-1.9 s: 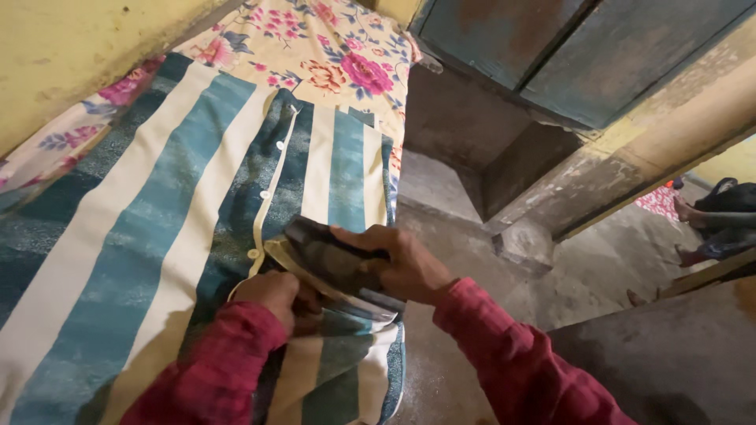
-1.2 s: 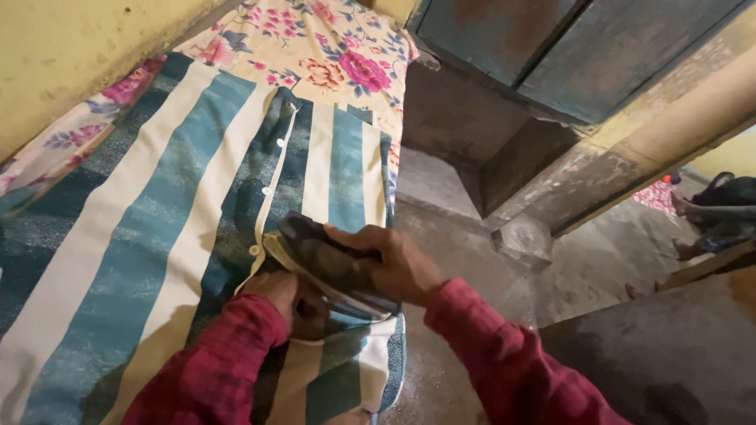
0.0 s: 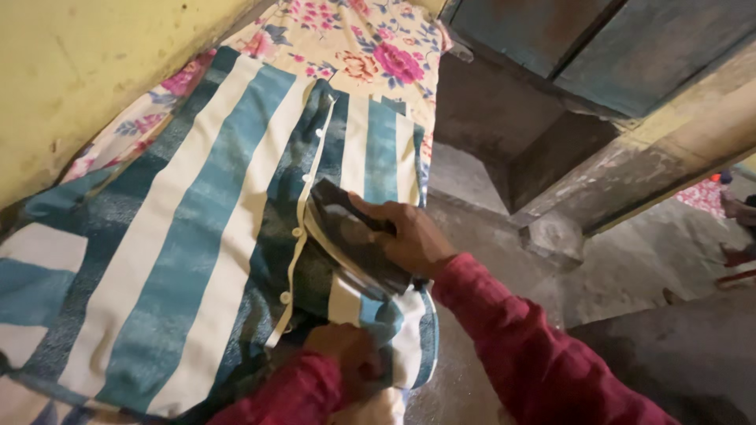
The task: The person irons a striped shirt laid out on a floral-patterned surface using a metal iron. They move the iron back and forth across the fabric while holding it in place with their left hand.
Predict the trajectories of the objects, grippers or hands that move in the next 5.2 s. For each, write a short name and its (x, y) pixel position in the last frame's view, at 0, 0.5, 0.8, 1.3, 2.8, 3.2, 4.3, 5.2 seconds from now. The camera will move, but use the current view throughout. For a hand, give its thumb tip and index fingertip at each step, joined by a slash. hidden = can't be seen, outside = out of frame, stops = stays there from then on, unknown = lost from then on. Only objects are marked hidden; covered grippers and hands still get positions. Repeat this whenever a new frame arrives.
metal clothes iron with black handle: (356, 242) (360, 252) (354, 252) (358, 260) (348, 273) (346, 303) (351, 308) (348, 295)
left hand: (379, 373)/(369, 372) (402, 402)/(398, 398) (356, 395)/(364, 384) (358, 404)/(365, 385) (315, 351)/(304, 261) (311, 337)/(297, 247) (288, 303)/(304, 240) (291, 285)/(309, 250)
right hand: (374, 235)/(352, 192) (375, 248)/(358, 202) (371, 252)/(358, 205) (367, 257)/(370, 210) (354, 262)/(358, 215) (352, 296)/(353, 243) (380, 310)/(369, 252) (345, 288)/(360, 231)

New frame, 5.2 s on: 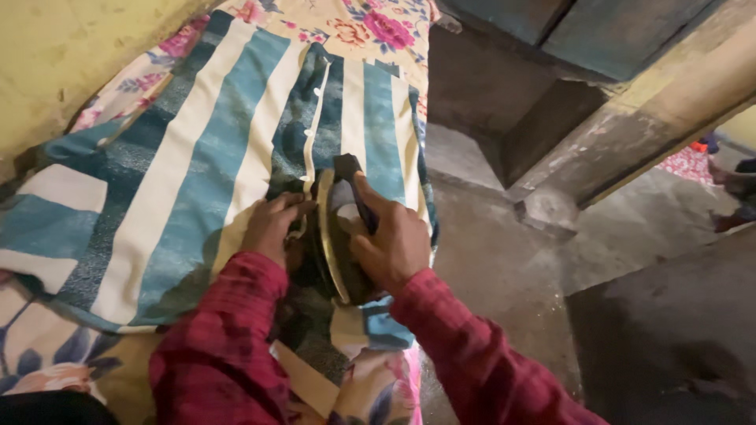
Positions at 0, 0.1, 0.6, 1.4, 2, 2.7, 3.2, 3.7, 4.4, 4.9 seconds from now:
metal clothes iron with black handle: (351, 230) (346, 248) (346, 231) (363, 246) (366, 225) (372, 227) (378, 216) (388, 217) (405, 202) (407, 223)
left hand: (296, 238)/(312, 204) (293, 237)/(312, 205) (294, 237)/(311, 201) (300, 246)/(311, 207) (292, 231)/(316, 197) (294, 241)/(315, 224) (315, 239)/(316, 224) (328, 255)/(327, 230) (311, 257)/(311, 224) (333, 254)/(320, 199)
right hand: (347, 224)/(359, 172) (347, 247)/(359, 192) (345, 226)/(355, 178) (369, 236)/(375, 190) (366, 216)/(372, 170) (381, 221)/(383, 173) (383, 212)/(393, 160) (387, 224)/(402, 163) (406, 201)/(425, 153) (415, 220)/(426, 171)

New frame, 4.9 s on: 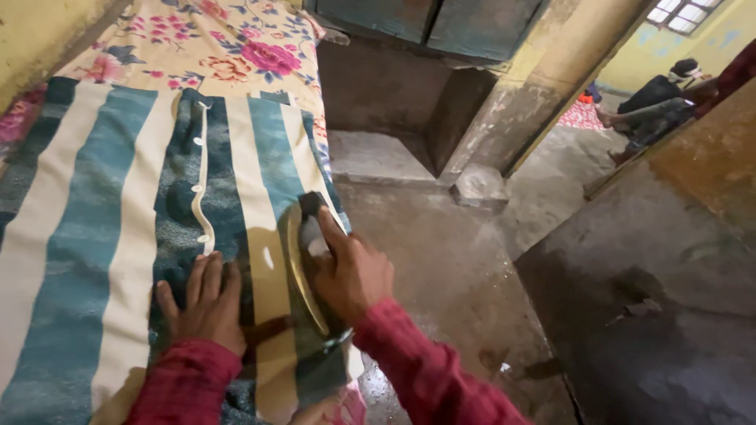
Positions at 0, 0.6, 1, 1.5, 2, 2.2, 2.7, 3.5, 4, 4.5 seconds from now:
metal clothes iron with black handle: (318, 264) (302, 265) (283, 262) (270, 246) (273, 252) (269, 249) (272, 264) (266, 252) (267, 240) (264, 230)
left hand: (260, 316)/(229, 263) (282, 311)/(229, 255) (281, 323)/(235, 260) (263, 304)/(229, 264) (249, 328)/(239, 271) (252, 323)/(236, 267) (266, 306)/(236, 264) (251, 285)/(226, 245) (268, 250)/(238, 222) (263, 250)/(230, 223)
right hand: (325, 259)/(321, 207) (313, 258)/(296, 211) (278, 249)/(275, 208) (266, 226)/(262, 193) (272, 230)/(263, 195) (268, 231)/(260, 194) (276, 243)/(261, 212) (262, 238)/(253, 206) (256, 223)/(251, 189) (258, 213)/(249, 182)

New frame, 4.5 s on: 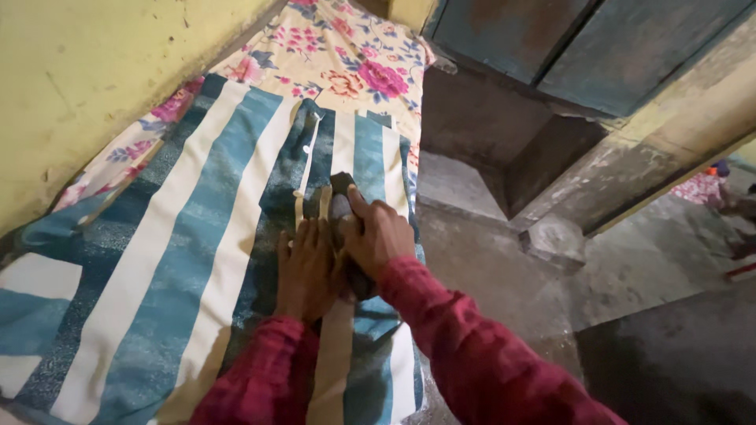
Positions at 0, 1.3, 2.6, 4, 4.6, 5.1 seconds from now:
metal clothes iron with black handle: (352, 236) (344, 203) (353, 200) (361, 198) (366, 201) (373, 195)
left hand: (343, 253)/(321, 219) (334, 250)/(311, 207) (331, 253)/(317, 218) (381, 303)/(374, 297) (382, 288)/(384, 288) (387, 281)/(361, 229)
right hand: (352, 220)/(350, 188) (347, 190)/(345, 158) (350, 185)/(354, 154) (362, 183)/(365, 150) (365, 182)/(369, 150) (379, 175)/(378, 146)

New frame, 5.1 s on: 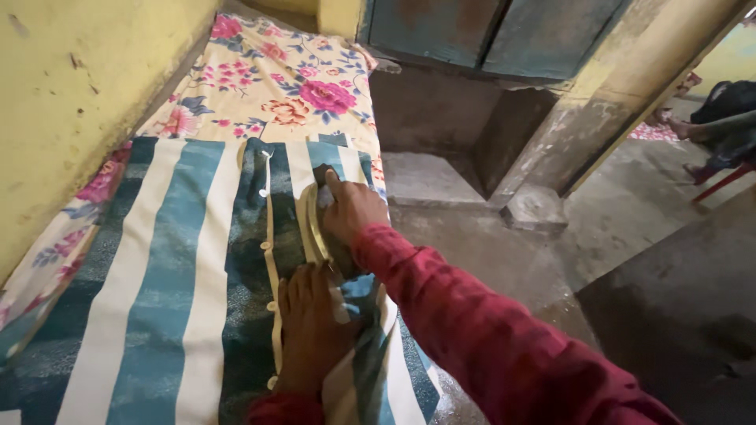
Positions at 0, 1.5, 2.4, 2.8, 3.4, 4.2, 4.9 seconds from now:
metal clothes iron with black handle: (337, 224) (315, 209) (317, 209) (325, 215) (321, 203) (318, 196) (306, 173)
left hand: (372, 314)/(331, 267) (366, 332)/(319, 270) (374, 325)/(324, 272) (355, 305)/(329, 268) (339, 289)/(332, 277) (314, 267)/(296, 247) (323, 261)/(268, 227)
right hand: (337, 202)/(328, 171) (315, 191)/(307, 160) (311, 199)/(312, 163) (326, 197)/(319, 168) (312, 191)/(312, 157) (311, 181)/(304, 155) (297, 160)/(292, 133)

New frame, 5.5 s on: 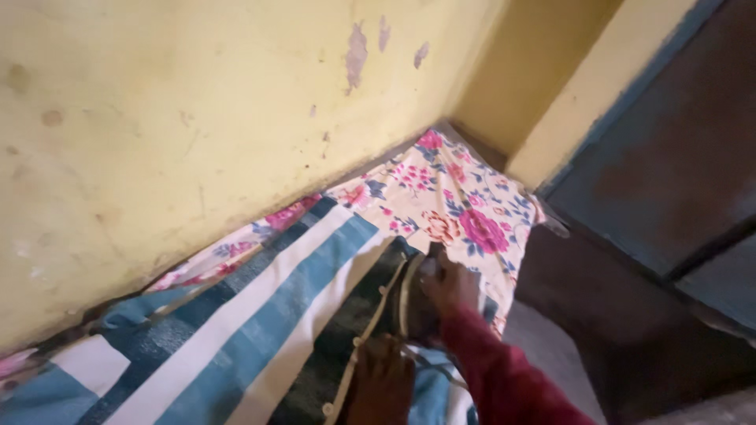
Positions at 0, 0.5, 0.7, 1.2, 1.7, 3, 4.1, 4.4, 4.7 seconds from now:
metal clothes iron with black handle: (428, 295) (433, 288) (437, 296) (441, 302) (456, 309) (468, 299) (452, 296) (458, 317) (455, 304)
left hand: (415, 379)/(409, 358) (404, 374)/(392, 344) (412, 385)/(376, 327) (419, 406)/(382, 335) (416, 399)/(379, 336) (414, 396)/(385, 329) (422, 397)/(395, 336) (424, 392)/(400, 330) (429, 416)/(407, 341)
right hand: (425, 279)/(435, 266) (425, 270)/(438, 251) (427, 281)/(441, 259) (438, 285)/(448, 258) (459, 295)/(466, 267) (470, 288)/(482, 262) (450, 285)/(462, 258) (459, 305)/(468, 278) (454, 290)/(461, 263)

